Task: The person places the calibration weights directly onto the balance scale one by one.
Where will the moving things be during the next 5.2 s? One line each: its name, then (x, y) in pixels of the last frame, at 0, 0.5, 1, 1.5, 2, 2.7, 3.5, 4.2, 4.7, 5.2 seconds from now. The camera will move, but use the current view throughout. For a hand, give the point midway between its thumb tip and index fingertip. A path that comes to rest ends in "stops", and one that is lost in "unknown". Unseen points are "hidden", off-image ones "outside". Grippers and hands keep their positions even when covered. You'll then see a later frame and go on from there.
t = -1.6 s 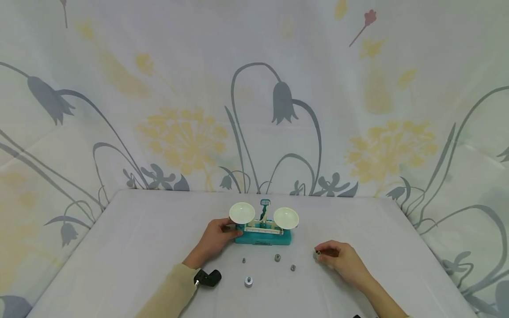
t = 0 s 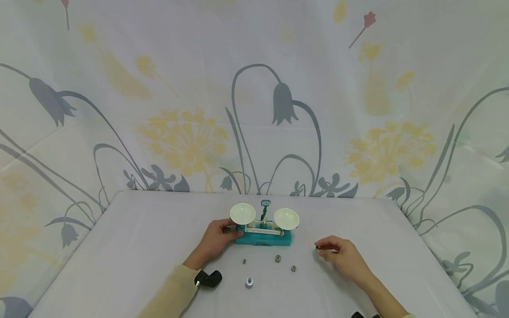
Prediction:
medium metal calibration weight: (317, 248) (317, 245) (316, 241) (316, 239) (315, 235) (315, 232) (312, 228) (308, 225) (304, 221) (300, 219)
right hand: (318, 247) (317, 243) (316, 239) (317, 237) (317, 234) (315, 230) (313, 227) (309, 224) (306, 220) (301, 218)

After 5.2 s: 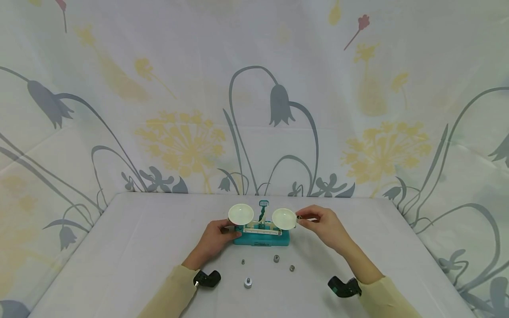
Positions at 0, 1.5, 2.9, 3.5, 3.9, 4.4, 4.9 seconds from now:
medium metal calibration weight: (298, 219) (284, 214) (278, 219) stops
right hand: (299, 218) (285, 213) (278, 216) (279, 214) (281, 213) (284, 217) (287, 221)

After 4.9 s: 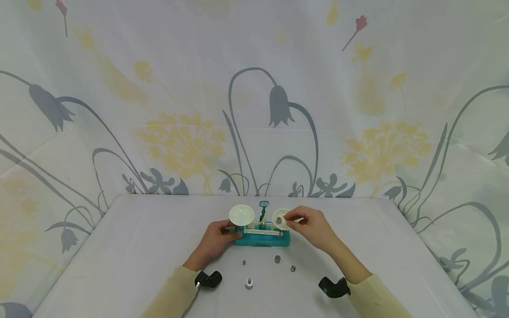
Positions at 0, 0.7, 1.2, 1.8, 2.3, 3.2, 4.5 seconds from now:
right hand: (287, 221) (292, 227) (294, 234) (295, 245) (295, 253) (294, 264) (293, 269)

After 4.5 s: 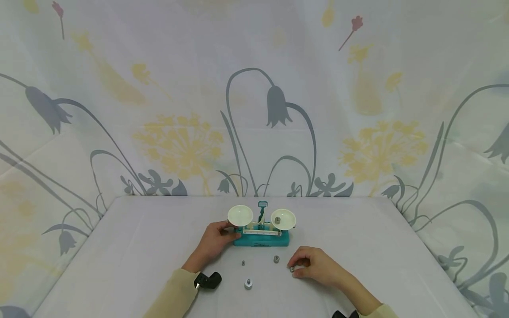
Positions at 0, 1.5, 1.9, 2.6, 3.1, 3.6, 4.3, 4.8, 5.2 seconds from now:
small metal calibration weight: (292, 269) (292, 267) (293, 265) (293, 263) (293, 261) (295, 258) (296, 253) (298, 249) (297, 246)
right hand: (292, 269) (293, 267) (292, 266) (293, 262) (294, 260) (295, 257) (297, 251) (298, 247) (297, 244)

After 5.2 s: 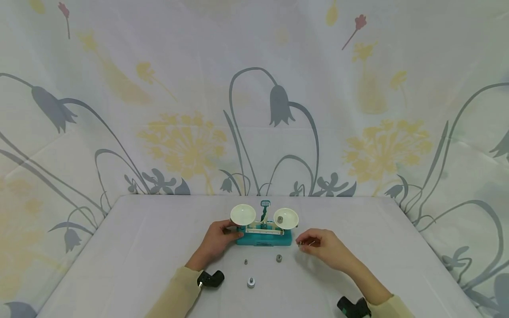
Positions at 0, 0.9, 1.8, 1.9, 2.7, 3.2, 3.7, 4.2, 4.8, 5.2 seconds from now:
small metal calibration weight: (300, 246) (300, 240) (299, 231) (299, 230) (297, 224) (295, 222) (292, 218) (288, 216) stops

